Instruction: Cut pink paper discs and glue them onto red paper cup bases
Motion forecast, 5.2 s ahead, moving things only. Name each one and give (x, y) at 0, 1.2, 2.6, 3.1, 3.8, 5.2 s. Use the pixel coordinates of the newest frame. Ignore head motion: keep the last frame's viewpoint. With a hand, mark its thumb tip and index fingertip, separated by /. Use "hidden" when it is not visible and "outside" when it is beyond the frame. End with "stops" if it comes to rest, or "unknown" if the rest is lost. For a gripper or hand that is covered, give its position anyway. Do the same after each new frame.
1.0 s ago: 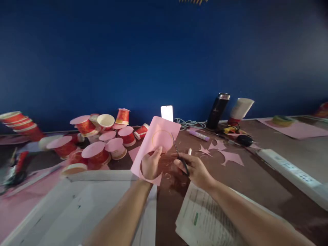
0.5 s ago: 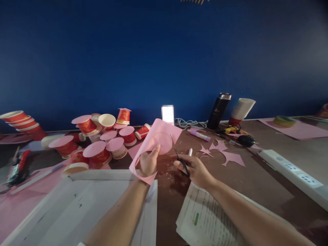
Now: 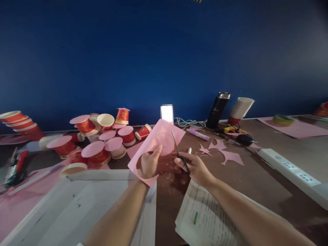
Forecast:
right hand: (175, 158)/(172, 161) (176, 161)/(171, 160) (176, 160)/(178, 167) (176, 161)/(181, 168) (176, 162)/(182, 169) (174, 165)/(177, 169)

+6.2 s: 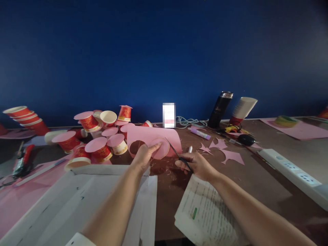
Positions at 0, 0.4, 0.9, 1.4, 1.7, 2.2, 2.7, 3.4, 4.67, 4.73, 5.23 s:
pink paper sheet with circular cutouts: (155, 139) (155, 138) (156, 138) (158, 140) (158, 140) (158, 140) (159, 139) (163, 143) (168, 145) stops
left hand: (161, 142)/(161, 143) (161, 142)/(160, 142) (162, 145)/(162, 145) (164, 148)/(164, 148) (164, 147)/(165, 147) (163, 148)/(164, 148) (162, 144)/(162, 144) (163, 148)/(163, 148) (160, 147)/(162, 145) (160, 147)/(162, 146) (163, 149)/(162, 147)
right hand: (175, 162)/(183, 168) (176, 163)/(183, 169) (175, 165)/(179, 170) (175, 165)/(179, 170) (176, 165)/(181, 170) (176, 165)/(183, 170) (176, 164)/(183, 170) (177, 165)/(182, 170) (178, 165)/(182, 171) (178, 165)/(181, 171) (176, 166)/(172, 165)

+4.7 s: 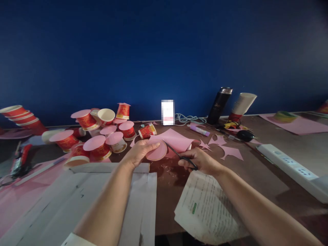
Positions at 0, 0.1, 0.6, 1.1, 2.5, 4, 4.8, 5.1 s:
left hand: (159, 144)/(161, 142) (159, 144)/(161, 143) (162, 146)/(161, 144) (161, 147)/(162, 143) (162, 154)/(162, 151) (156, 147)/(152, 146) (159, 148)/(161, 139) (160, 149)/(162, 141)
right hand: (178, 162)/(182, 168) (177, 162)/(180, 167) (176, 162)/(171, 162) (177, 161)/(174, 165) (180, 165)/(182, 170) (188, 166)/(175, 157) (184, 164)/(180, 171) (185, 164)/(183, 172)

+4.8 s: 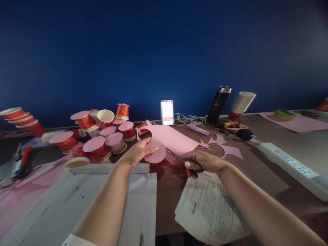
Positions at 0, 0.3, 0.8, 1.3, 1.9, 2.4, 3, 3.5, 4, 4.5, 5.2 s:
pink paper sheet with circular cutouts: (169, 140) (168, 141) (169, 142) (170, 143) (172, 143) (172, 143) (172, 143) (172, 143) (172, 143) (174, 142) (176, 142)
left hand: (159, 149)/(161, 140) (159, 149)/(161, 141) (161, 152)/(162, 146) (162, 153)/(161, 150) (165, 155)/(162, 151) (165, 154)/(162, 151) (165, 154)/(163, 150) (164, 155)/(160, 152) (164, 155)/(159, 153) (164, 148)/(163, 141) (167, 144)/(168, 143)
right hand: (184, 164)/(180, 171) (185, 164)/(183, 171) (184, 167)/(175, 165) (181, 167)/(179, 169) (180, 166)/(178, 167) (179, 166)/(177, 167) (178, 165)/(178, 168) (179, 165)/(182, 170) (179, 166)/(182, 170) (178, 164)/(178, 166) (179, 161)/(177, 163)

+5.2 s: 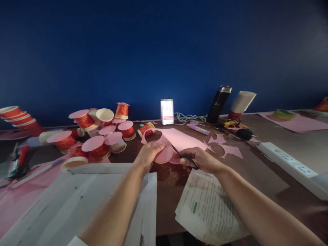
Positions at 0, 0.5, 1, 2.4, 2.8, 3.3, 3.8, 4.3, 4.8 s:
pink paper sheet with circular cutouts: (176, 141) (177, 142) (177, 142) (178, 143) (179, 143) (179, 143) (186, 138) (188, 135) (188, 141)
left hand: (167, 143)/(168, 143) (168, 146)/(169, 145) (169, 146)/(170, 145) (169, 149)/(170, 147) (170, 149)/(169, 147) (168, 148)/(168, 146) (166, 139)/(169, 139) (165, 139)/(169, 141) (163, 141)/(164, 142)
right hand: (180, 161)/(177, 163) (179, 163)/(179, 165) (180, 163)/(177, 162) (180, 165)/(177, 167) (180, 164)/(177, 164) (179, 164)/(179, 167) (177, 156)/(175, 157) (173, 157)/(172, 160) (175, 157)/(173, 159)

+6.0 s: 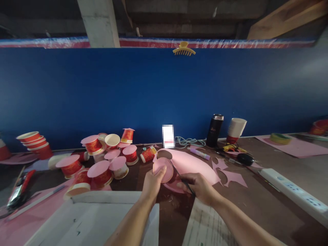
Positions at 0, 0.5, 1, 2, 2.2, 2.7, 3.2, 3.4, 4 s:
pink paper sheet with circular cutouts: (188, 165) (189, 163) (189, 160) (195, 165) stops
right hand: (177, 186)/(180, 188) (178, 185)/(184, 190) (178, 186)/(187, 191) (179, 185)/(176, 182) (179, 183)/(176, 181) (179, 185)/(175, 181) (179, 184)/(175, 181) (179, 183)/(176, 182) (179, 184)/(178, 185)

